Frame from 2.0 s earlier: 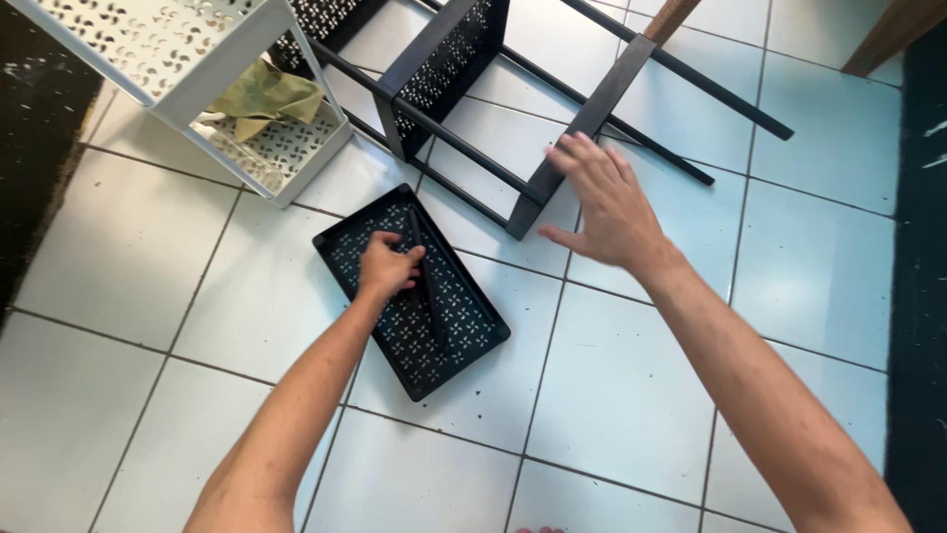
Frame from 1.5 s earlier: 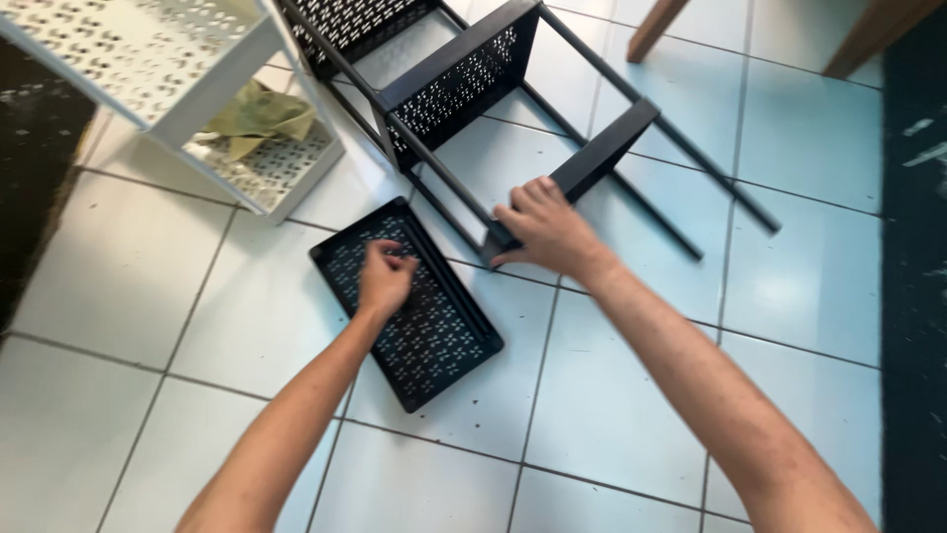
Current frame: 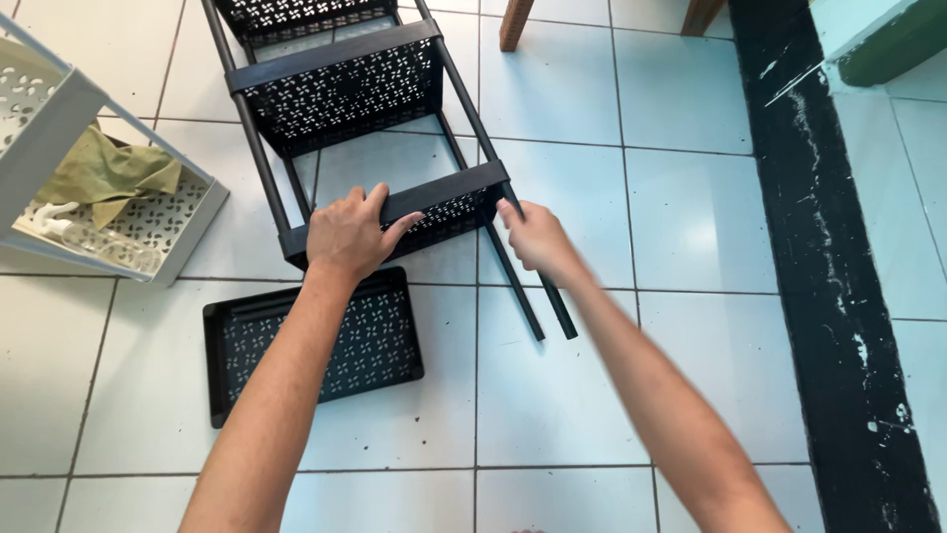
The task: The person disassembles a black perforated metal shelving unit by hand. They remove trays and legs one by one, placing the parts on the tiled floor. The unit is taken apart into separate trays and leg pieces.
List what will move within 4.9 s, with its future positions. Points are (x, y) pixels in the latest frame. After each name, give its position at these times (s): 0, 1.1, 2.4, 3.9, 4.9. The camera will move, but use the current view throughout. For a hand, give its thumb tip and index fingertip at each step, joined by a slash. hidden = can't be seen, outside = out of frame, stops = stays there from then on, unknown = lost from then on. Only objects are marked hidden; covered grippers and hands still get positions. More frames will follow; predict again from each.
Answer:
black perforated shelving unit: (348, 92) (358, 99) (353, 95) (339, 111) (333, 107)
black leg rod: (540, 262) (543, 273) (535, 265) (356, 327) (310, 323)
left hand: (421, 220)/(377, 201) (421, 219)/(376, 201) (437, 207)/(398, 190) (316, 349)/(318, 334) (351, 200)/(352, 180)
right hand: (509, 199)/(508, 225) (519, 229)/(509, 247) (537, 241)/(525, 269) (427, 338)/(435, 296) (509, 292)/(514, 299)

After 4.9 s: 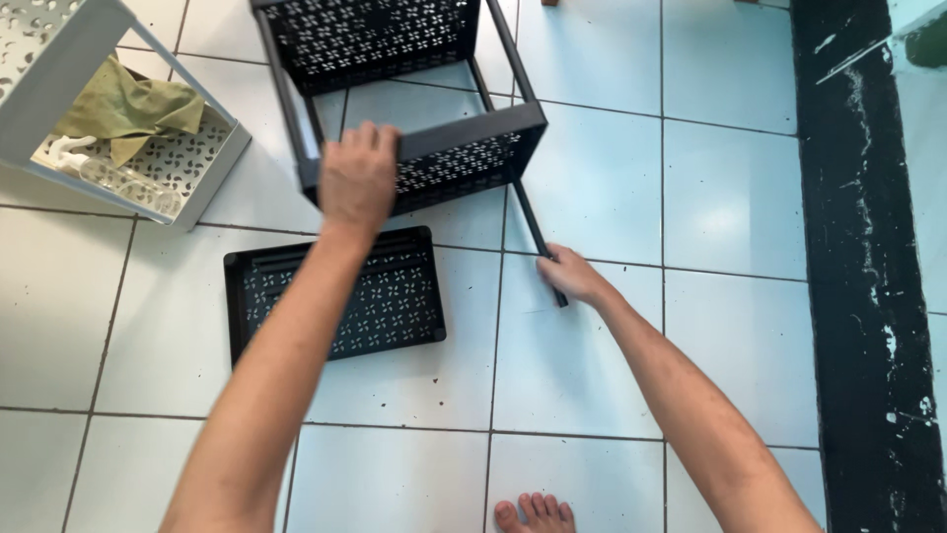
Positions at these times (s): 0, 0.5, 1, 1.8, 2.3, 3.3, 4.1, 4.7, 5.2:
black perforated shelving unit: (377, 44) (361, 28) (329, 21) (337, 13) (351, 16) (388, 32) (363, 29) (382, 27) (373, 28)
black leg rod: (539, 240) (539, 223) (537, 226) (539, 232) (528, 221) (539, 230) (553, 237) (550, 235) (553, 248)
left hand: (390, 148)/(392, 126) (344, 122)/(354, 102) (315, 136)/(322, 114) (337, 156)/(332, 132) (362, 131)/(367, 102) (394, 149)/(398, 119) (382, 144)/(372, 122) (393, 149)/(398, 120) (390, 150)/(379, 130)
right hand: (538, 258)/(541, 265) (547, 219)/(535, 247) (545, 218)/(528, 241) (525, 168)/(504, 186) (510, 181)/(520, 202) (521, 177)/(527, 197) (524, 165)/(527, 182) (524, 176)/(531, 196) (546, 176)/(534, 198)

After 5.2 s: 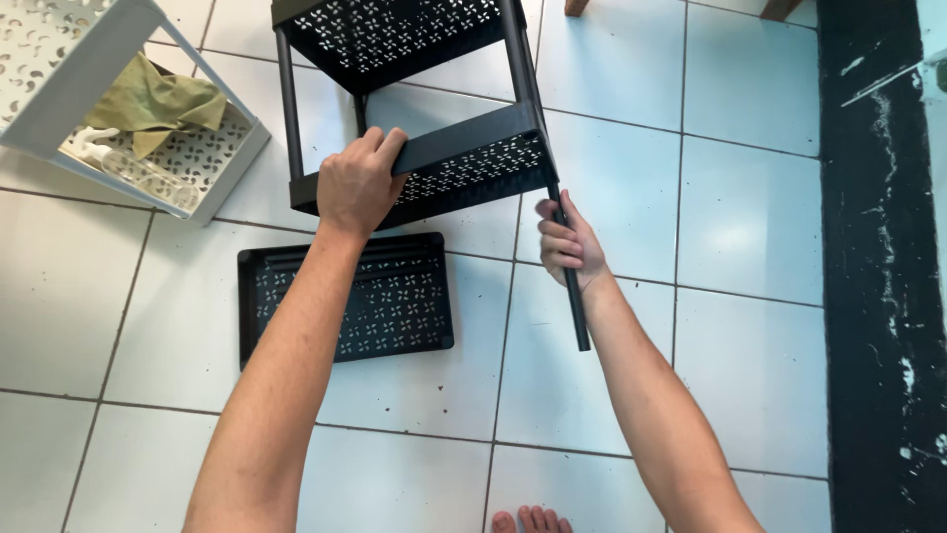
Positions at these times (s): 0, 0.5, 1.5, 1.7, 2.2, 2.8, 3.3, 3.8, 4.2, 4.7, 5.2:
black perforated shelving unit: (397, 41) (399, 41) (417, 65) (421, 68) (419, 68) (405, 61) (405, 61) (397, 43) (410, 52) (387, 94) (403, 92)
black perforated tray: (346, 301) (346, 301) (346, 301) (346, 301) (346, 301) (346, 301) (338, 308) (323, 311) (347, 304) stops
black leg rod: (568, 268) (558, 269) (549, 285) (551, 301) (506, 298) (366, 325) (335, 293) (330, 291) (330, 291) hidden hidden
left hand: (407, 163)/(397, 143) (407, 166)/(405, 141) (413, 172)/(420, 148) (428, 164)/(434, 137) (444, 185)/(451, 148) (344, 331)/(339, 317) (289, 306)/(283, 275) (317, 301)/(307, 257) (310, 295)/(299, 256) (377, 264)/(384, 231) (467, 207)/(456, 228)
right hand: (564, 193)/(551, 215) (551, 203)/(539, 222) (529, 252)/(539, 253) (512, 271)/(529, 268) (505, 303)/(502, 295) (427, 334)/(420, 315) (454, 308)/(454, 278) (274, 190)/(315, 142) (394, 219)/(406, 197) (474, 264)/(476, 229) (474, 265)/(489, 233)

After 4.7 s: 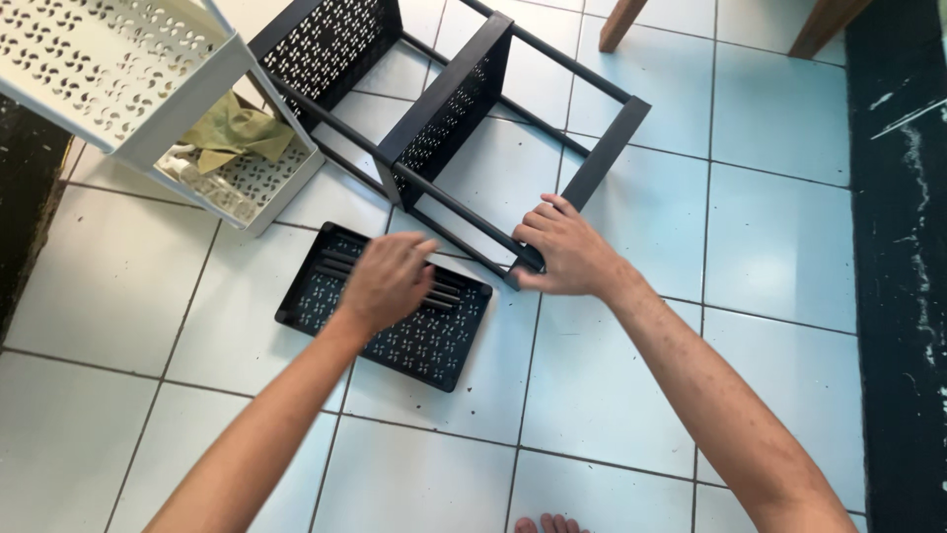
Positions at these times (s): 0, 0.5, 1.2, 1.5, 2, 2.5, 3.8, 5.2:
black perforated shelving unit: (447, 116) (460, 114) (508, 106) (509, 97) (509, 81) (520, 94) (540, 67) (516, 86)
left hand: (426, 268)/(435, 237) (511, 220)/(500, 239) (502, 247)/(506, 238) (469, 151)/(431, 96) (437, 96)/(424, 65) (436, 100)/(427, 56) (528, 104)/(515, 34) (634, 105)/(628, 52)
right hand: (516, 272)/(520, 240) (515, 274)/(531, 244) (517, 274)/(541, 254) (508, 257)/(524, 242) (480, 229)/(497, 220) (480, 243)/(492, 232) (616, 177)/(643, 142) (581, 214)/(600, 217)

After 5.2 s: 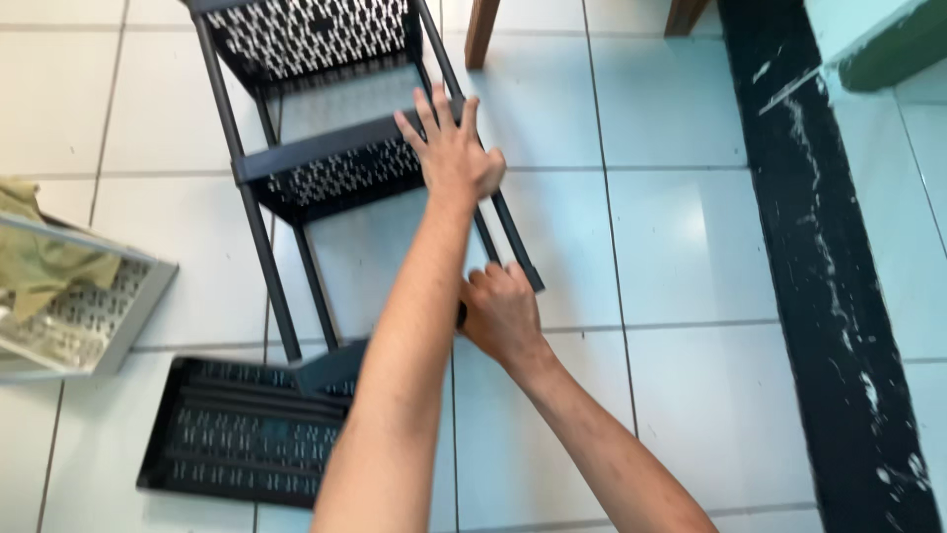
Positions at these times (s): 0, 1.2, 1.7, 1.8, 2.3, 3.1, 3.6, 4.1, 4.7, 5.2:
black perforated shelving unit: (348, 166) (344, 174) (310, 217) (319, 192) (332, 180) (339, 158) (289, 179) (282, 184) (287, 184) (290, 187)
left hand: (492, 156)/(472, 97) (393, 343)/(349, 301) (330, 184)/(255, 137) (333, 154)/(256, 117) (300, 142)/(286, 136) (310, 134)/(285, 122) (428, 135)/(356, 49) (416, 143)/(388, 104) (422, 139)/(399, 107) (495, 236)/(446, 261)
right hand: (454, 302)/(473, 305) (439, 198)/(478, 210) (359, 365)/(385, 322) (386, 375)/(410, 324) (417, 370)/(428, 358) (461, 323)/(468, 283) (492, 264)/(489, 233) (471, 294)/(468, 240) (474, 296)/(466, 243) (491, 296)/(478, 319)

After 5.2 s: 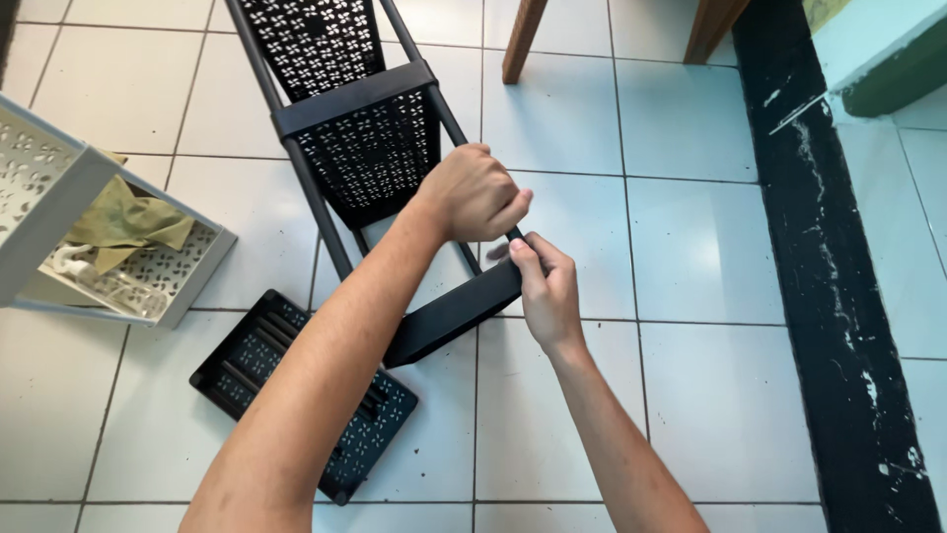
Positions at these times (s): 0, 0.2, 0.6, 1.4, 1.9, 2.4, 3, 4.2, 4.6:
black perforated shelving unit: (363, 145) (365, 144) (363, 139) (371, 148) (367, 140) (420, 170) (426, 200) (408, 205) (404, 212)
left hand: (523, 197)/(481, 218) (517, 195)/(477, 213) (515, 199)/(482, 212) (517, 207)/(492, 216) (539, 187)/(512, 192) (419, 166)/(404, 100) (411, 205)/(386, 192) (394, 218)/(371, 204) (366, 196)/(370, 201)
right hand: (518, 244)/(505, 266) (526, 243)/(512, 274) (528, 249)/(513, 277) (536, 256)/(521, 284) (574, 236)/(541, 257) (640, 180)/(621, 190) (464, 277)/(484, 305) (443, 295)/(472, 297) (474, 282)/(469, 319)

